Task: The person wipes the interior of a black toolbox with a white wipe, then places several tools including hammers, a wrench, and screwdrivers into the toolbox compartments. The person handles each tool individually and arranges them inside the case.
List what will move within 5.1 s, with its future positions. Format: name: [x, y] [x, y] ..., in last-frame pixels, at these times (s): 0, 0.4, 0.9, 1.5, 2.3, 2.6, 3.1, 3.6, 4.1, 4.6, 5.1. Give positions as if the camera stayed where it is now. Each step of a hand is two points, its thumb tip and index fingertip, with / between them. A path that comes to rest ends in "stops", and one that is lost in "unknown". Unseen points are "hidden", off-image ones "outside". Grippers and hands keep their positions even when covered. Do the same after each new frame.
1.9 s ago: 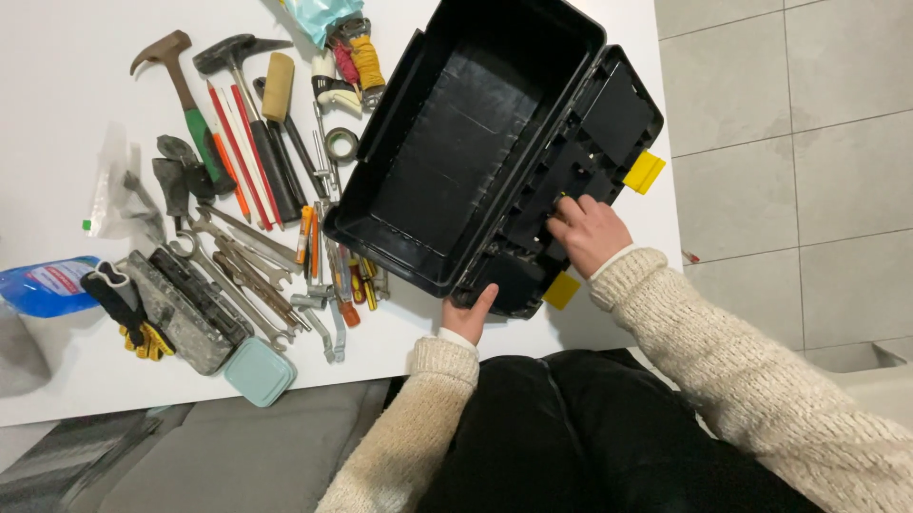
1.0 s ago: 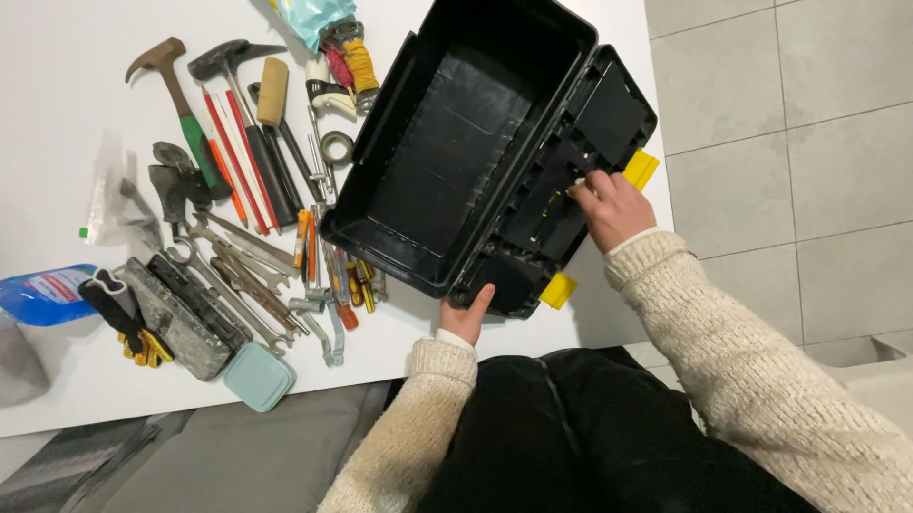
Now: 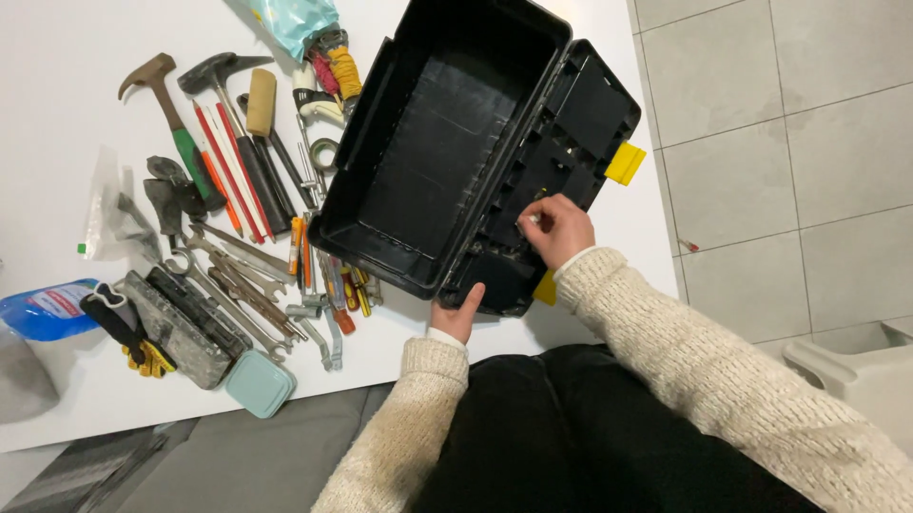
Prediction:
crumpled white wipe: [534, 218] [515, 234] [516, 232] [554, 186] [539, 187] [537, 191] [525, 213] [517, 225] [517, 241] [599, 197] [603, 208]
left hand: [481, 289]/[462, 274] [483, 289]/[462, 274] [486, 291]/[461, 276] [486, 288]/[464, 274] [493, 290]/[473, 280] [494, 291]/[475, 280] [497, 287]/[474, 278] [495, 285]/[471, 275] [485, 288]/[460, 271] [448, 273]/[448, 272] [397, 290]/[437, 268]
right hand: [519, 221]/[524, 216] [516, 235]/[515, 229] [518, 232]/[519, 229] [563, 178]/[567, 176] [542, 179]/[545, 171] [539, 184]/[542, 176] [531, 201]/[532, 200] [519, 219]/[520, 214] [521, 231]/[513, 227] [613, 191]/[609, 181] [618, 199]/[612, 191]

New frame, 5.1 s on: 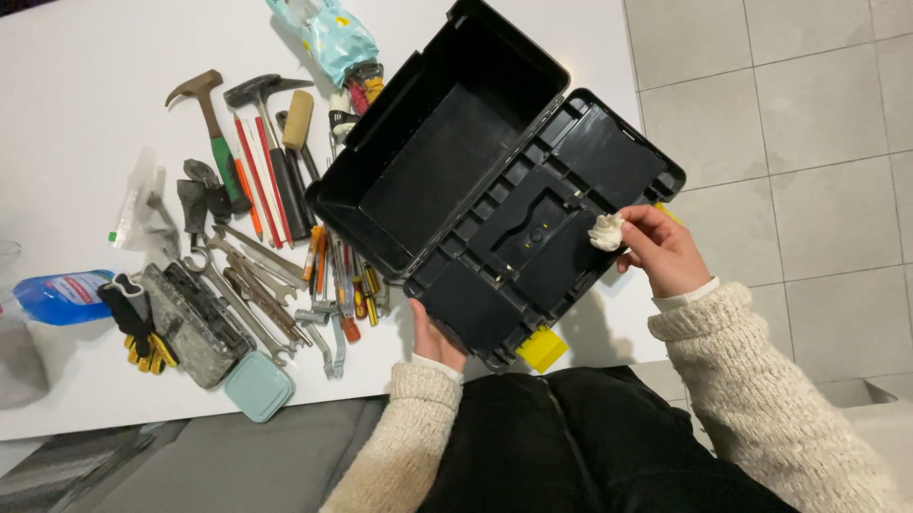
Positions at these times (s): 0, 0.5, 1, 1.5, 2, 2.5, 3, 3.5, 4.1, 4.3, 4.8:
crumpled white wipe: [606, 232] [520, 283] [464, 257] [477, 264] [486, 265] [507, 242] [487, 269] [476, 274] [506, 282] [484, 277] [487, 281]
right hand: [620, 225]/[615, 217] [520, 277]/[517, 269] [466, 270]/[471, 257] [484, 276]/[477, 259] [489, 279]/[487, 265] [522, 242]/[504, 231] [498, 271]/[489, 262] [485, 274]/[478, 268] [516, 290]/[505, 275] [491, 276]/[490, 270] [496, 288]/[488, 275]

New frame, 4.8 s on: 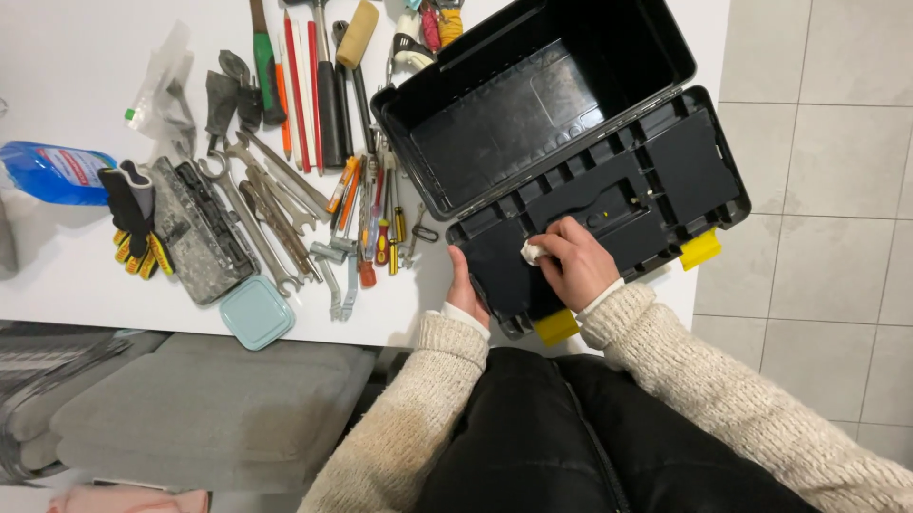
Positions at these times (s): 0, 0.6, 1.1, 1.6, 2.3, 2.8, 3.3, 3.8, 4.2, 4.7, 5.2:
black toolbox with yellow latches: [559, 151] [559, 153] [561, 149] [560, 149] [558, 148] [562, 146] [550, 144] [544, 142] stops
crumpled white wipe: [532, 252] [535, 256] [579, 271] [544, 268] [546, 281] [681, 262] [673, 261] [632, 230] [628, 228] [623, 233] [623, 234]
left hand: [448, 238]/[479, 245] [446, 243]/[466, 255] [444, 240]/[487, 236] [450, 243]/[493, 238] [441, 246]/[480, 246] [446, 242]/[485, 238] [490, 239]/[474, 233] [494, 252]/[474, 238] [495, 264]/[479, 247] stops
right hand: [540, 261]/[535, 246] [540, 266]/[540, 250] [586, 282]/[582, 264] [552, 277]/[555, 269] [547, 287]/[550, 275] [683, 273]/[685, 258] [677, 268]/[678, 253] [635, 235]/[635, 225] [625, 248]/[623, 232] [634, 252]/[629, 232] [612, 257]/[614, 238]

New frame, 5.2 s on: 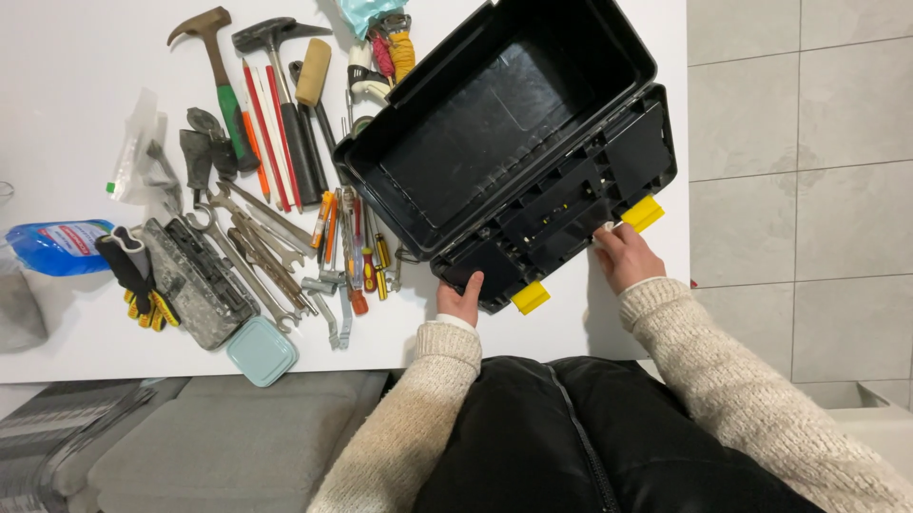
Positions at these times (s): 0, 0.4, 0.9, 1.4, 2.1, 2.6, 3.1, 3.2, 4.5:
crumpled white wipe: [606, 229] [594, 254] [592, 240] [572, 255] [655, 195] [644, 194] [661, 217] [682, 194] [668, 200]
right hand: [599, 254]/[598, 235] [603, 262]/[599, 253] [596, 258]/[590, 244] [574, 273]/[569, 262] [654, 208]/[656, 194] [633, 211]/[635, 201] [666, 220]/[662, 210] [683, 208]/[684, 193] [666, 208]/[669, 200]

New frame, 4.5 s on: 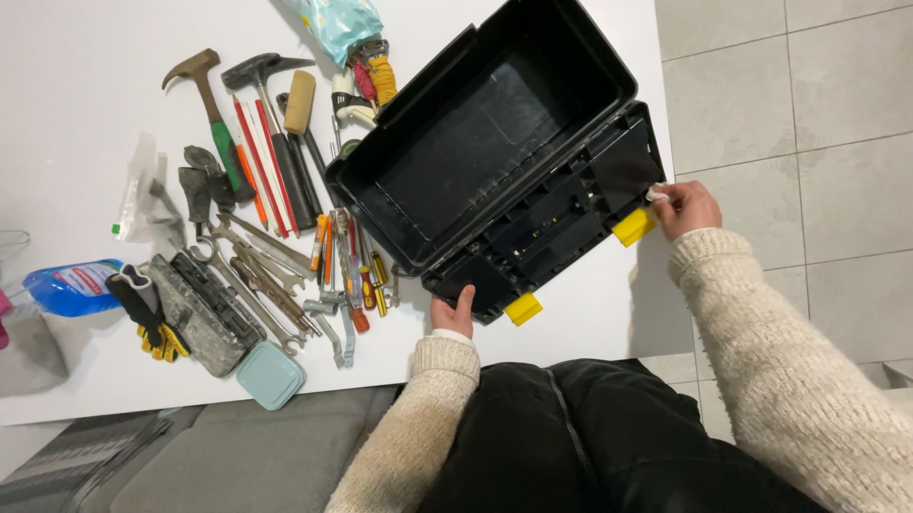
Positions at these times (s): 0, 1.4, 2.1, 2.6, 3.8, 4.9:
black toolbox with yellow latches: [499, 167] [528, 158] [537, 165] [535, 168] [529, 144] [521, 133]
crumpled white wipe: [656, 195] [676, 279] [648, 285] [620, 273] [683, 242] [604, 301]
left hand: [469, 286]/[440, 274] [526, 303]/[520, 290] [405, 278]/[399, 271] [397, 252]/[385, 234] [418, 293]/[430, 284] [397, 314]/[411, 312]
right hand: [654, 204]/[657, 196] [684, 273]/[685, 258] [655, 284]/[656, 260] [621, 269]/[624, 245] [693, 240]/[707, 224] [645, 237]/[630, 224]

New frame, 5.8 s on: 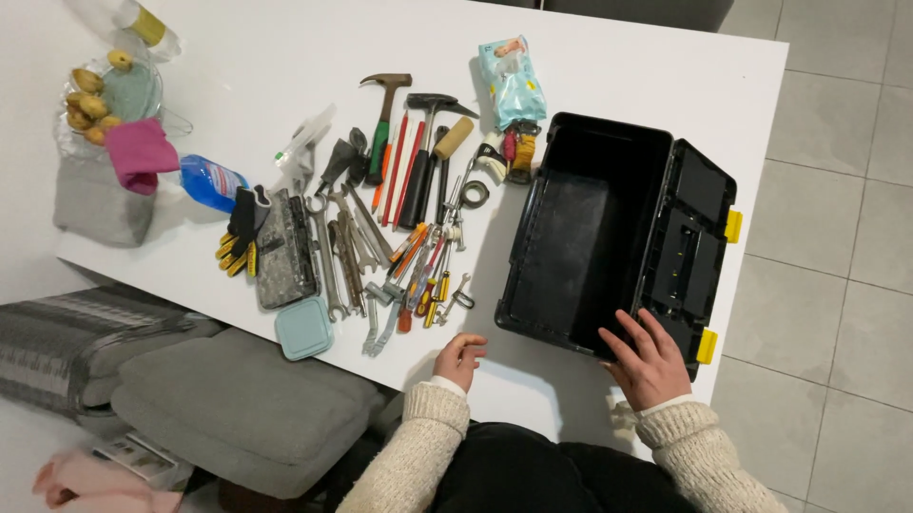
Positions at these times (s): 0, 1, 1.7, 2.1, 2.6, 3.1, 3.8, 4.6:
black-handled steel hammer: [421, 158] [421, 158] [421, 158] [421, 158] [422, 164] [419, 181] [405, 193] [416, 227]
left hand: [469, 348]/[484, 341] [399, 271]/[389, 298] [387, 234]/[418, 248] [420, 208]/[408, 192] [422, 224]/[402, 213] [428, 226]/[397, 222] [408, 253]/[404, 258] [408, 302]/[409, 296]
right hand: [602, 358]/[600, 331] [527, 356]/[516, 351] [527, 326]/[525, 292] [528, 327]/[525, 293] [533, 334]/[526, 296] [531, 333]/[524, 305] [550, 336]/[545, 315] [536, 339]/[531, 327]

